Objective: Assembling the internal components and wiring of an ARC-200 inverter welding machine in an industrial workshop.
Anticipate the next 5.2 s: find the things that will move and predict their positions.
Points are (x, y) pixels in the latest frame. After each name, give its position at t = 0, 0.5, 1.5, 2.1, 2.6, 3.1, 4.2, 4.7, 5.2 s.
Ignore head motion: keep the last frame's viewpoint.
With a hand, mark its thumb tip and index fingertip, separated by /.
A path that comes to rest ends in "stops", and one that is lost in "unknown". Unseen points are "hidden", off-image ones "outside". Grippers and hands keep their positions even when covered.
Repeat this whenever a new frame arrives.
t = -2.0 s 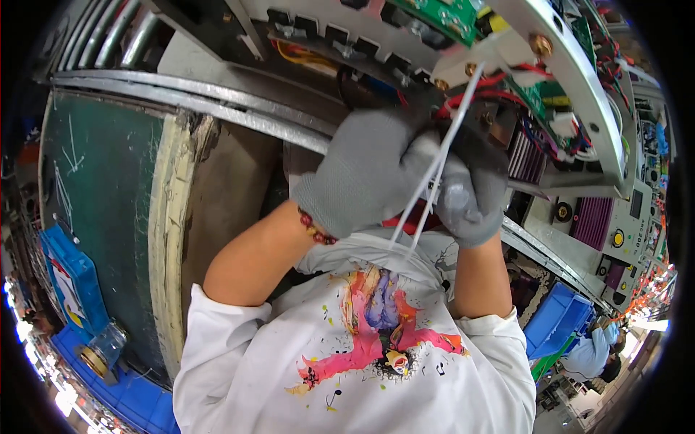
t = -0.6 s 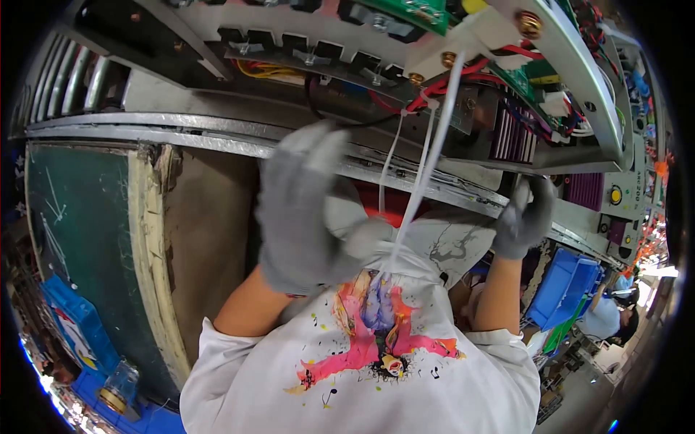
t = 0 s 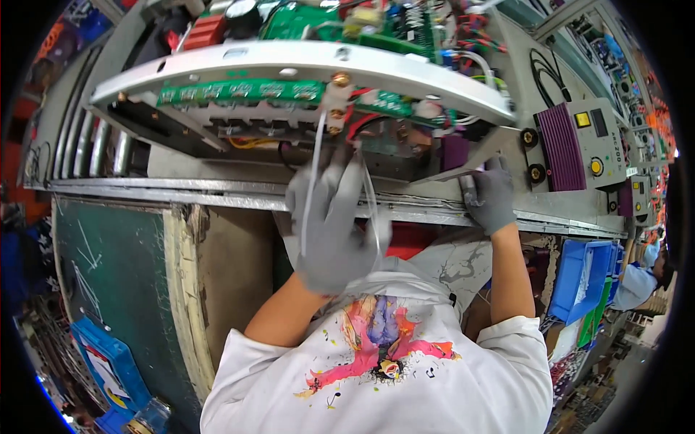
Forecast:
open welding machine with purple front: (315, 103) (211, 83) (68, 113) stops
open welding machine with purple front: (576, 146) (576, 146) (560, 127) (474, 80) (426, 79) (481, 98) stops
gray conveyor pallet board: (326, 174) (290, 138) (145, 56) stops
gray conveyor pallet board: (543, 125) (543, 125) (532, 126) (376, 151) stops
white zip tie: hidden hidden hidden hidden hidden hidden (651, 241) (537, 60) (532, 69)
left hand: (380, 210)/(346, 155) (422, 227)/(409, 189) (340, 156)/(320, 123) (364, 163)/(331, 116) (283, 128)/(277, 120) (395, 37)/outside (429, 49)/(443, 22) (426, 73)/(460, 36) (408, 56)/(420, 50)
right hand: (466, 176)/(468, 157) (413, 178)/(411, 150) (489, 217)/(502, 199) (540, 175)/(560, 162) (510, 157)/(519, 138) (577, 292)/(580, 286) (643, 271)/(645, 259) (616, 87)/(604, 65) (611, 89)/(601, 64)

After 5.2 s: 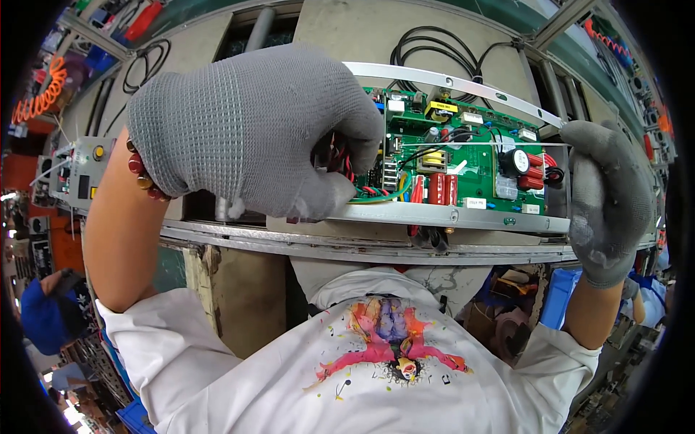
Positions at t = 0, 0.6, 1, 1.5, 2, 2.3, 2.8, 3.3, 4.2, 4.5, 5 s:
white zip tie: (478, 144) (446, 185) (342, 200) (320, 211) (366, 202) (341, 187) (359, 203) (377, 211) (345, 200) (333, 192) (292, 186)
left hand: (323, 178)/(340, 163) (315, 149)/(346, 138) (296, 155)/(341, 137) (237, 169)/(333, 142) (265, 142)/(287, 127) (267, 165)/(285, 142) (296, 158)/(298, 149) (285, 149)/(289, 129) (272, 159)/(287, 149) (267, 161)/(273, 148) (239, 141)/(232, 140)
right hand: (582, 158)/(574, 126) (537, 231)/(551, 187) (409, 245)/(397, 199) (412, 217)/(400, 207) (426, 251)/(423, 235) (414, 223)/(387, 193) (433, 238)/(414, 237) (448, 253)/(436, 250) (429, 233)/(409, 235) (419, 224)/(404, 227) (366, 161)/(351, 149)

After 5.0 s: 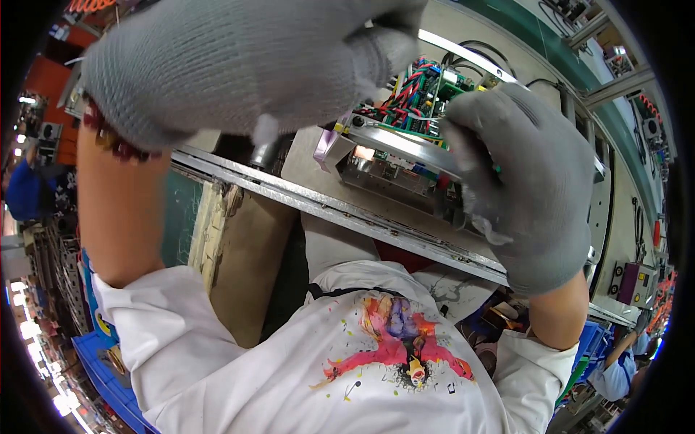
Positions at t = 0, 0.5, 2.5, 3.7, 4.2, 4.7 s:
white zip tie: (418, 119) (427, 86) (430, 83) (385, 23) stops
left hand: (380, 60)/(365, 59) (396, 70)/(406, 58) (453, 53)/(439, 42) (432, 141)/(445, 123) (368, 145)/(383, 89) (387, 162)/(410, 157)
right hand: (471, 129)/(468, 112) (454, 110)/(460, 80) (460, 24)/(460, 36) (589, 360)/(595, 354) (557, 351)/(558, 348) unknown

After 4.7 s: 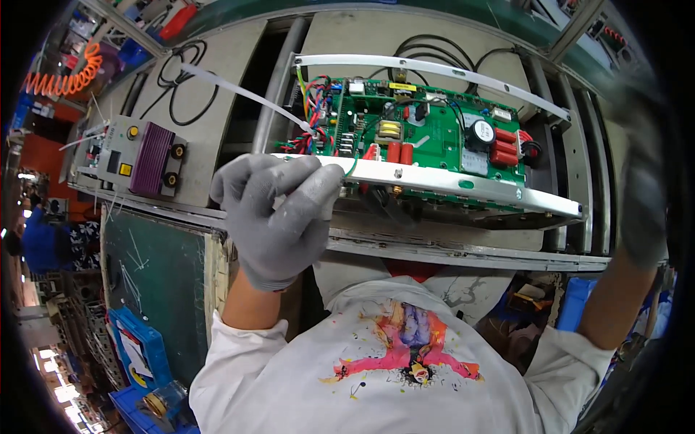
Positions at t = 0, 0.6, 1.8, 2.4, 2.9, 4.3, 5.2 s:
white zip tie: hidden hidden (313, 139) (332, 147) (337, 156) (353, 139) (284, 122)
left hand: (335, 179)/(346, 168) (320, 179)/(325, 191) (304, 160)/(289, 129) (326, 166)/(287, 105) (331, 174)/(288, 101) (345, 156)/(335, 131) (304, 158)/(298, 129)

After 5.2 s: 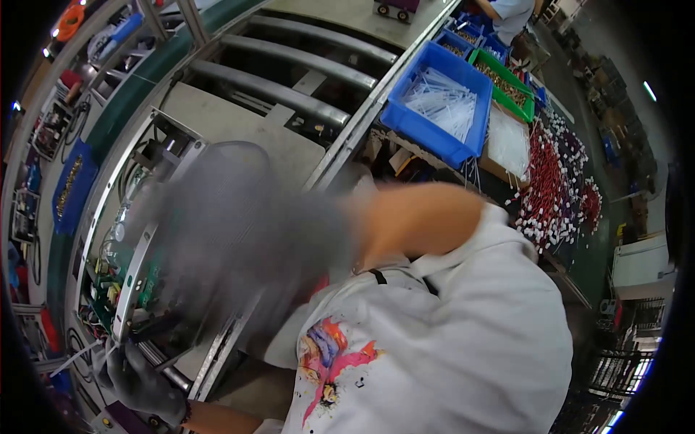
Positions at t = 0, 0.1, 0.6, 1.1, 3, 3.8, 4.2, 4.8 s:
white zip tie: hidden hidden (468, 45) (234, 350) (140, 314) (157, 336) (154, 342) (150, 342)
left hand: (131, 346)/(110, 340) (129, 345)/(111, 340) (137, 373)/(110, 363) (205, 367)/(198, 349) (162, 328)/(146, 318) (164, 346)/(152, 339) (168, 347)/(152, 342) (160, 352)/(143, 341)
right hand: (192, 260)/(188, 247) (412, 47)/(407, 41) (466, 66)/(467, 65) (260, 337)/(257, 336) (117, 323)/(122, 319) (169, 326)/(152, 331) (163, 329)/(146, 339) (163, 329)/(146, 338)

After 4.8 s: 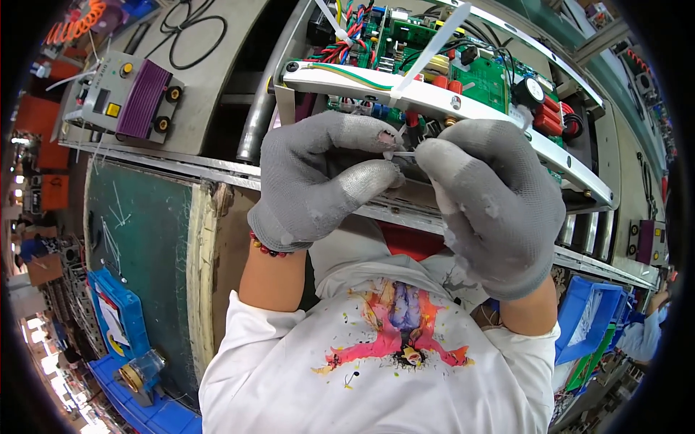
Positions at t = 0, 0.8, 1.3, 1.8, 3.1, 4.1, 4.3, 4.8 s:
white zip tie: (402, 154) (445, 173) (480, 145) hidden hidden (412, 193) stops
left hand: (388, 172)/(387, 135) (437, 213)/(433, 203) (387, 91)/(368, 35) (435, 99)/(439, 54) (403, 146)/(370, 107) (438, 177)/(424, 144) (428, 196)/(400, 146) (471, 256)/(470, 257)
right hand: (441, 177)/(429, 158) (436, 174)/(440, 146) (471, 150)/(487, 149) (483, 211)/(481, 190) (596, 386)/(602, 384) (569, 388)/(572, 384) (585, 387)/(587, 382) (480, 280)/(486, 265)

